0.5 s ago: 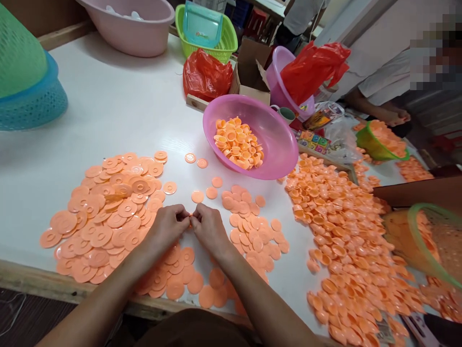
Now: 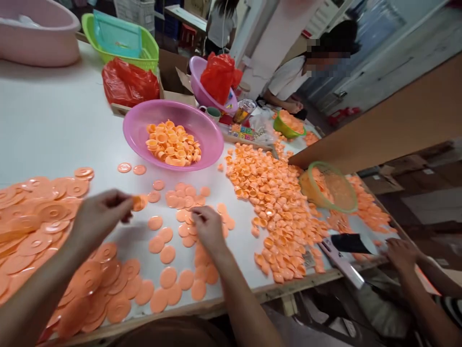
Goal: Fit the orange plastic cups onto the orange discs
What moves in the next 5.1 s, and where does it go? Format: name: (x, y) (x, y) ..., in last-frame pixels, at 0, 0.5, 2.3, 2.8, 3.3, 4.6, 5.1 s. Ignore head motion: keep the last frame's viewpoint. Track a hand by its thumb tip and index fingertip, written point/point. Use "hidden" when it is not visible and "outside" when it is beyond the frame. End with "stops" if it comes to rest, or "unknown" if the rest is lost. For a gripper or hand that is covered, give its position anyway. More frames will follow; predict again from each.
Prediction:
orange plastic cup: hidden hidden hidden (249, 221) (223, 213) (206, 204) (139, 243)
left hand: (139, 198)/(137, 201) (108, 243)/(116, 237) (145, 173)/(145, 173) (143, 236)/(147, 233) (138, 249)/(144, 241) stops

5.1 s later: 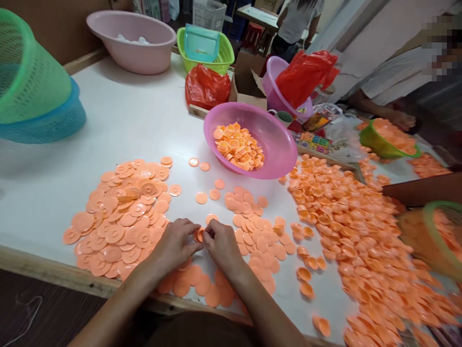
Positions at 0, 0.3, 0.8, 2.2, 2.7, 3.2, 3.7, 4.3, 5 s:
orange plastic cup: (201, 234) (201, 230) (209, 213) hidden hidden hidden hidden hidden hidden
small orange disc: (197, 235) (200, 231) (211, 215) hidden hidden hidden hidden hidden hidden
orange plastic cup: hidden hidden (291, 228) (222, 251) (214, 246) (210, 238) (207, 233) hidden hidden
small orange disc: hidden hidden hidden (201, 239) (205, 240) (208, 239) (209, 233) hidden hidden
orange plastic cup: hidden hidden hidden (313, 291) (313, 291) (313, 291) (313, 291) (305, 278) (306, 271)
left hand: (202, 239)/(203, 231) (198, 233)/(197, 239) (210, 213)/(205, 216) (203, 241)/(206, 232) (202, 243)/(205, 239) (206, 239)/(205, 247) (205, 228)/(206, 233) (171, 231)/(175, 229) (195, 238)/(199, 240)
right hand: (208, 233)/(207, 238) (206, 232)/(204, 237) (291, 249)/(279, 233) (227, 249)/(225, 248) (218, 241)/(219, 245) (215, 240)/(215, 246) (241, 241)/(235, 243) (308, 272)/(304, 269) (308, 261)/(304, 266)

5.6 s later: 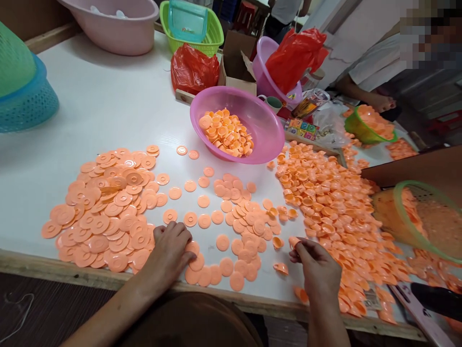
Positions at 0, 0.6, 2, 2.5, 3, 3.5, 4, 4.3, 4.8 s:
orange plastic cup: (294, 243) (208, 236) (205, 253) hidden hidden hidden hidden hidden hidden
small orange disc: (192, 249) (195, 239) (204, 248) hidden hidden hidden hidden hidden hidden
orange plastic cup: hidden hidden hidden hidden hidden (285, 242) (223, 243) (200, 242) (199, 237)
left hand: (188, 248)/(190, 247) (189, 242)/(191, 243) (205, 257)/(205, 243) unknown
right hand: (294, 240)/(297, 240) (210, 231)/(211, 235) (213, 254)/(209, 250) (235, 241)/(234, 229) (258, 230)/(257, 220) (288, 245)/(284, 240) (230, 242)/(227, 242) (207, 241)/(206, 244) (205, 242)/(205, 247)

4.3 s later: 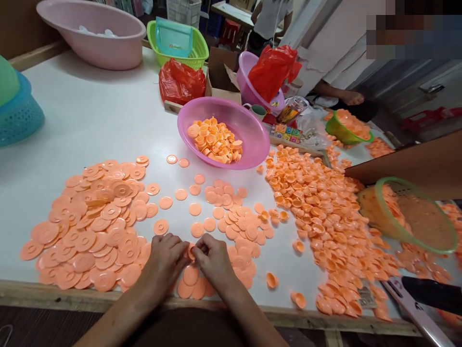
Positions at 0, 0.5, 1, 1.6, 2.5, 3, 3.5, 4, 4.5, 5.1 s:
orange plastic cup: (191, 252) (191, 246) (191, 235) hidden hidden hidden hidden hidden hidden hidden
small orange disc: (188, 253) (190, 247) (193, 236) hidden hidden hidden hidden hidden hidden hidden
orange plastic cup: hidden hidden hidden (263, 213) (195, 231) (183, 229) (184, 234) (213, 145) hidden hidden
small orange disc: hidden hidden hidden (162, 227) (183, 234) (181, 230) (183, 232) (211, 144) hidden hidden
orange plastic cup: hidden hidden hidden hidden hidden hidden hidden (266, 218) (202, 246) (201, 249)
left hand: (184, 254)/(189, 252) (190, 249)/(185, 259) (191, 229)/(187, 235) (158, 221)/(167, 219) (178, 237)/(184, 233) (180, 232)/(183, 229) (182, 231)/(180, 231) (216, 153)/(216, 148) (176, 254)/(184, 251) (171, 255)/(180, 246)
right hand: (199, 250)/(198, 253) (198, 251)/(197, 256) (253, 225)/(245, 218) (269, 215)/(265, 211) (200, 226)/(202, 230) (189, 232)/(186, 238) (196, 229)/(192, 232) (271, 213)/(271, 217) (204, 243)/(204, 246) (205, 244)/(204, 249)

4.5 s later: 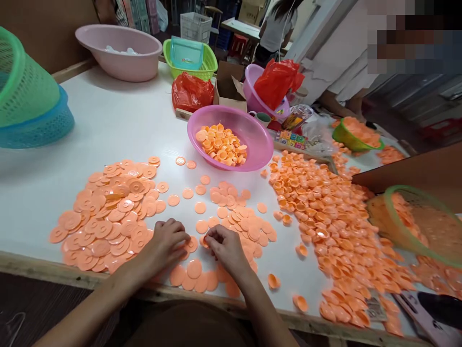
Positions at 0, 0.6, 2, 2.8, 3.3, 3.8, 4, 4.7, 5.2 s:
orange plastic cup: (205, 242) (204, 245) (196, 242) hidden hidden hidden hidden hidden hidden
orange plastic cup: (274, 281) (274, 281) (274, 281) (265, 266) (254, 254) (234, 253) (226, 245) (214, 236) (220, 205)
small orange disc: hidden hidden hidden hidden (216, 240) (216, 240) (216, 240) (213, 236) (224, 203)
left hand: (180, 248)/(188, 246) (175, 248)/(185, 241) (199, 235)/(198, 235) (176, 263)/(179, 226) (194, 258)/(200, 228) (208, 265)/(212, 236) (212, 255)/(214, 237) (213, 236)/(211, 244) (221, 201)/(219, 202)
right hand: (207, 239)/(206, 241) (207, 241)/(207, 245) (274, 261)/(270, 256) (260, 263)/(260, 260) (255, 256)/(256, 248) (235, 248)/(232, 245) (229, 239)/(227, 239) (219, 240)/(219, 242) (265, 218)/(259, 211)

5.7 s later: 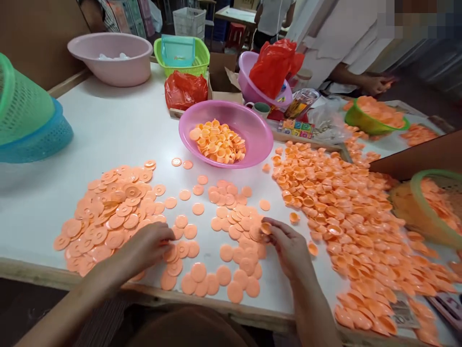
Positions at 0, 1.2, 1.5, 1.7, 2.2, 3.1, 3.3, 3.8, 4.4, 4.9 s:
orange plastic cup: (266, 228) (194, 241) (196, 235) (195, 235) (194, 235) (190, 237) (188, 236) (189, 229) (195, 243) (206, 254)
small orange disc: hidden (191, 241) (195, 236) (194, 236) (193, 234) (190, 232) (189, 230) (188, 228) (192, 237) (206, 247)
left hand: (172, 238)/(177, 243) (187, 240)/(190, 245) (191, 239)/(191, 246) (191, 238)/(189, 247) (192, 238)/(193, 238) (185, 236)/(193, 236) (183, 233)/(190, 239) (184, 232)/(183, 237) (192, 247)/(194, 236) (206, 257)/(209, 251)
right hand: (269, 223)/(265, 219) (200, 238)/(199, 243) (201, 239)/(200, 243) (199, 238)/(201, 244) (199, 238)/(199, 244) (197, 235)/(197, 240) (196, 234)/(195, 239) (195, 232)/(195, 238) (201, 244)/(196, 240) (210, 256)/(207, 247)

